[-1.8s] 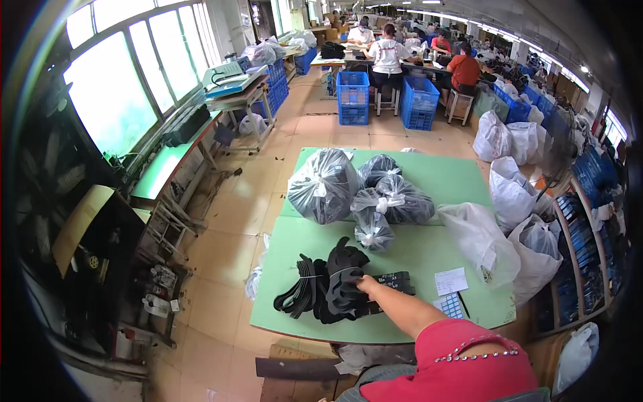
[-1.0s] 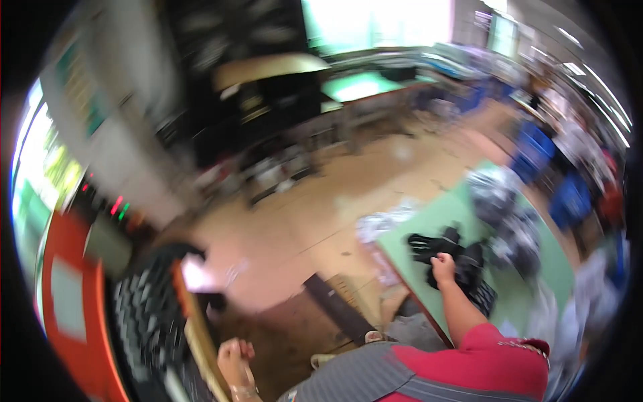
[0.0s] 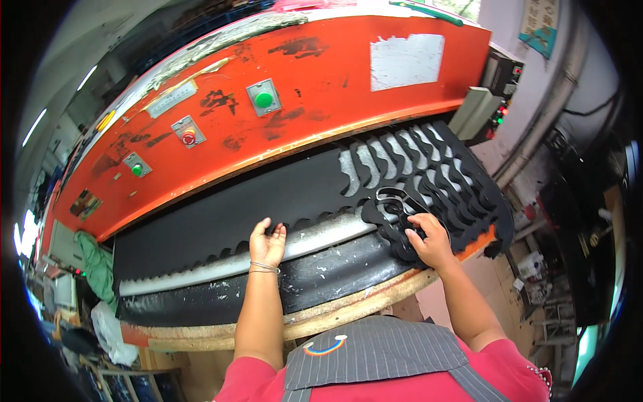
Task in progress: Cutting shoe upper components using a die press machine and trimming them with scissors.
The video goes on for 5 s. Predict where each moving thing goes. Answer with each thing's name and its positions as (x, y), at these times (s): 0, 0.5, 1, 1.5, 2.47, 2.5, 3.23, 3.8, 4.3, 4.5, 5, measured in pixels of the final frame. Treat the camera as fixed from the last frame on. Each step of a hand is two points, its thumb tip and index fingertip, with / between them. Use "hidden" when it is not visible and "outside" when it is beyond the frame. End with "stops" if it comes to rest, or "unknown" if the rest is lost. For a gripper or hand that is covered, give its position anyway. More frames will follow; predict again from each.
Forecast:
curved steel cutting die: (404, 204) (404, 204) (404, 204) (404, 204) (397, 208) (399, 207) (377, 186) (324, 165) (325, 162) stops
layered black fabric sheet: (276, 199) (260, 216) (234, 227) (229, 233) (281, 198) (281, 195) (284, 187) (277, 182) stops
left hand: (267, 219)/(269, 219) (266, 239)/(267, 237) (244, 248)/(247, 242) (237, 252)/(234, 243) (269, 213)/(267, 213) (269, 212)/(266, 213) (271, 214)/(271, 214) (295, 218)/(292, 215) (334, 192)/(325, 177) stops
right hand: (409, 232)/(412, 221) (322, 245)/(308, 224) (272, 238)/(267, 223) (271, 241)/(253, 232) (400, 233)/(416, 199) (403, 230)/(418, 199) (377, 205)/(381, 189) (328, 167)/(341, 156) (344, 181)/(341, 165) stops

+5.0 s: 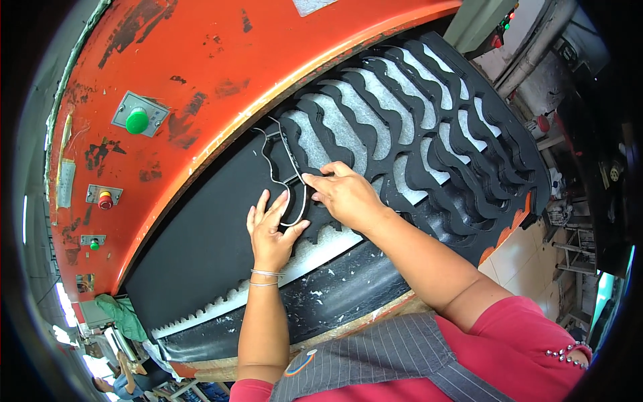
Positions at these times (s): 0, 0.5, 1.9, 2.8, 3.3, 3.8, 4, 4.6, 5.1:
curved steel cutting die: (284, 173) (279, 197) hidden (278, 236) (276, 207) (243, 198) (280, 214) (345, 331) (293, 395)
sliding press table with padded edge: (311, 291) (311, 291) (254, 289) (297, 283) (307, 293) stops
left hand: (308, 225)/(291, 199) (304, 233)/(282, 206) (247, 377)/(239, 368) (308, 360)/(301, 360) (273, 260)/(266, 246) (277, 267)/(267, 250) (281, 259)/(269, 242) (330, 280)/(349, 268) (287, 379)/(290, 342)
right hand: (317, 195)/(308, 177) (310, 209)/(302, 186) (296, 376)/(295, 351) (347, 366)/(340, 348) (298, 237)/(298, 230) (260, 182)/(272, 178) (339, 221)/(345, 218) (399, 344)/(399, 302) (348, 360)/(313, 361)

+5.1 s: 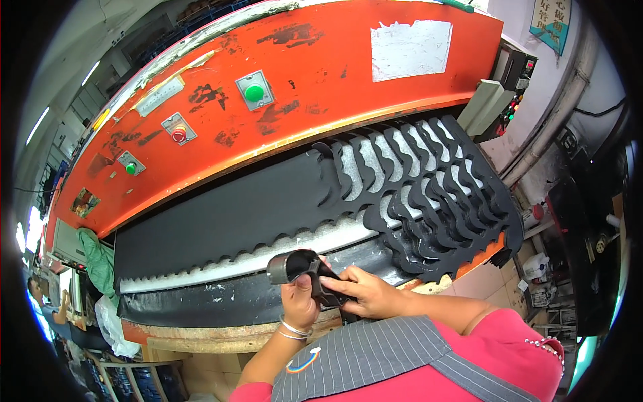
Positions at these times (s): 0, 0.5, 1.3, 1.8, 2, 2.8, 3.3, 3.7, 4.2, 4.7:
curved steel cutting die: (313, 276) (288, 265) (299, 175) (304, 167) (305, 167) (306, 170) (301, 177) (303, 209) stops
sliding press table with padded edge: (276, 293) (276, 293) (276, 293) (276, 293) (276, 293) (276, 293) (276, 293) (276, 293) (276, 293) (224, 307)
small stack of black cutouts: (320, 279) (275, 251) (219, 302) stops
left hand: (302, 279)/(312, 255) (287, 264)/(275, 267) (307, 211)/(290, 192) (311, 200)/(298, 187) (312, 199)/(299, 186) (313, 199)/(301, 184) (308, 212)/(290, 184) (139, 232)/(139, 227) (87, 252)/(80, 254) (274, 338)/(268, 328)
right hand: (345, 305)/(324, 279) (328, 302)/(324, 288) (321, 158)/(323, 147) (329, 149)/(329, 137) (326, 145)/(330, 143) (327, 153)/(315, 138) (325, 162)/(321, 146) (245, 165)/(248, 146) (238, 201)/(262, 195) (312, 342)/(311, 315)

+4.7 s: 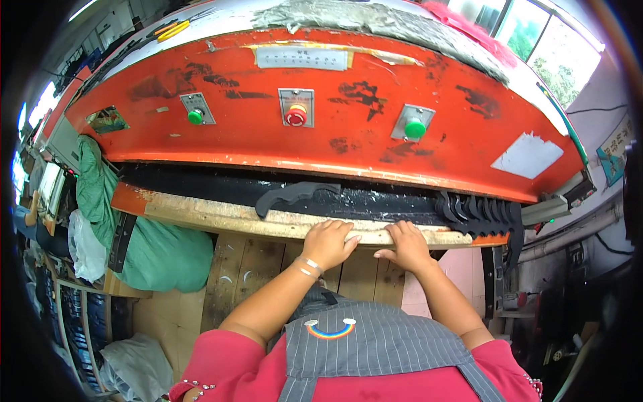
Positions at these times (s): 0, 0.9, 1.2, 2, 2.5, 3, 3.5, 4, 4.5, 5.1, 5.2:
curved steel cutting die: (393, 158) (393, 158) (399, 150) (411, 122) (450, 166) (464, 178) (460, 186) (433, 202) (424, 194) (388, 141) (385, 138)
sliding press table with padded edge: (306, 201) (350, 228) stops
small stack of black cutouts: hidden hidden hidden hidden hidden hidden hidden (409, 214) (358, 182) (319, 223) (319, 223)
left hand: (357, 237)/(350, 229) (374, 194)/(375, 176) (365, 167)/(367, 158) (363, 180)/(375, 163) (402, 146)/(398, 129) (408, 137)/(403, 126) (403, 174)/(402, 166) (434, 190)/(432, 187) (401, 181)/(389, 164) (356, 206)/(341, 178) (361, 185)/(353, 161)
right hand: (379, 255)/(389, 230) (402, 230)/(402, 220) (392, 169)/(392, 166) (416, 121)/(415, 123) (469, 184)/(468, 187) (448, 198)/(467, 188) (452, 201)/(467, 186) (427, 236)/(432, 204) (406, 218)/(405, 205) (383, 148)/(390, 152) (378, 144)/(384, 145)

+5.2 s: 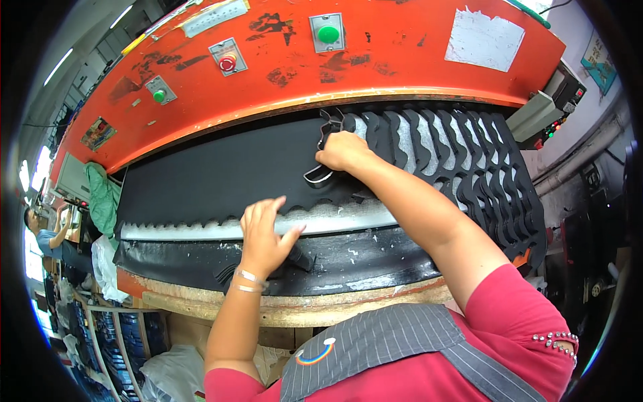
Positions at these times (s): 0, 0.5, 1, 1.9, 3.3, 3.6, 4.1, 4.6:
curved steel cutting die: (327, 147) (333, 133) (336, 129) (288, 161) hidden hidden (313, 154) (310, 131)
sliding press table with padded edge: (316, 261) (316, 261) (316, 261) (316, 261) (275, 223) (282, 232) (288, 261) (288, 261)
left hand: (302, 229)/(281, 201) (329, 176)/(317, 160) (331, 174)/(322, 155) (261, 186)/(254, 170) (257, 297)/(250, 281) (269, 306)/(264, 288) (278, 222)/(274, 206) (292, 219)/(287, 191)
right hand: (321, 157)/(334, 152) (342, 165)/(344, 132) unknown

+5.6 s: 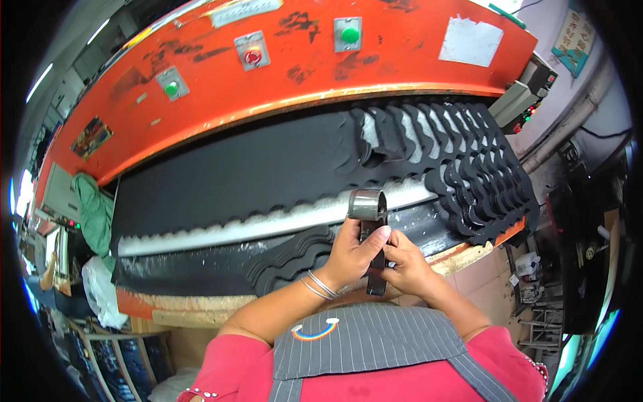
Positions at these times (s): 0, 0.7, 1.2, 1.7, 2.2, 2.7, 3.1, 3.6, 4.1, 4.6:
curved steel cutting die: (372, 236) (348, 202) (314, 142) (321, 137) (322, 138) (323, 151) hidden hidden hidden (320, 163)
sliding press table with padded edge: (316, 256) (316, 256) (316, 256) (316, 256) (316, 256) (316, 256) (316, 256) (316, 256) (295, 226) (324, 234)
small stack of black cutouts: (374, 239) (299, 263) (303, 259) stops
left hand: (385, 232)/(380, 210) (288, 259)/(260, 242) (325, 187)/(309, 162) (333, 167)/(323, 150) (333, 164)/(322, 146) (326, 172)/(313, 146) (125, 193)/(137, 190) (257, 266)/(249, 259) (303, 306)/(293, 294) (322, 317)/(309, 300)
right hand: (376, 271)/(367, 239) (348, 238)/(352, 230) (315, 151)/(324, 147) (352, 148)/(342, 128) (350, 146)/(343, 126) (348, 140)/(341, 120) (403, 29)/(433, 5) (312, 190)/(312, 169) (329, 300)/(328, 283) (342, 311)/(345, 292)

